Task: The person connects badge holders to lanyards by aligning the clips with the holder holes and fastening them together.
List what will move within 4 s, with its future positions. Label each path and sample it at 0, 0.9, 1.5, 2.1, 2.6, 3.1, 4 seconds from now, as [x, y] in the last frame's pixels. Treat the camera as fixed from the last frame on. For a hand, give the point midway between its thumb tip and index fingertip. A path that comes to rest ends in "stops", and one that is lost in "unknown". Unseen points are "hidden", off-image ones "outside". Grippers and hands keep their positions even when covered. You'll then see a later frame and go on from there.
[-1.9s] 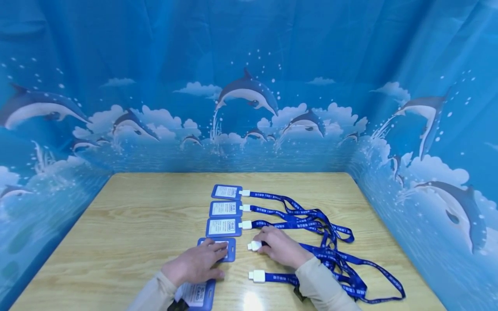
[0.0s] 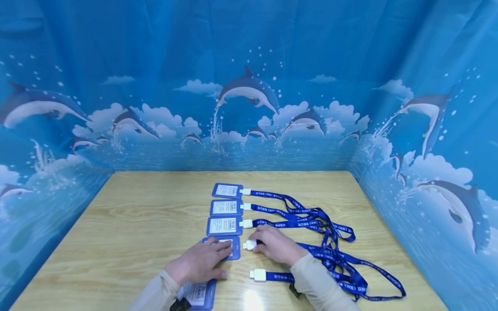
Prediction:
left hand: [231, 264] [233, 265] [234, 261] [235, 258] [235, 258] [237, 254] [216, 287]
right hand: [249, 246] [246, 250] [245, 250] [245, 248] [247, 242] [255, 257] [258, 273]

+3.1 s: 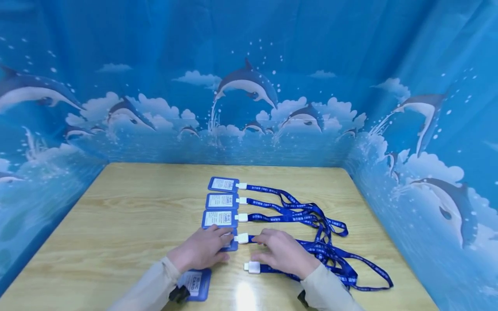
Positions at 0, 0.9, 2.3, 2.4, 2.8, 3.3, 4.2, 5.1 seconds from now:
blue badge holder with white card: [191, 283] [188, 285] [208, 265] [209, 263] stops
left hand: [232, 248] [211, 280] unknown
right hand: [250, 250] [253, 266] [252, 265] [252, 265] [251, 265] [249, 266] stops

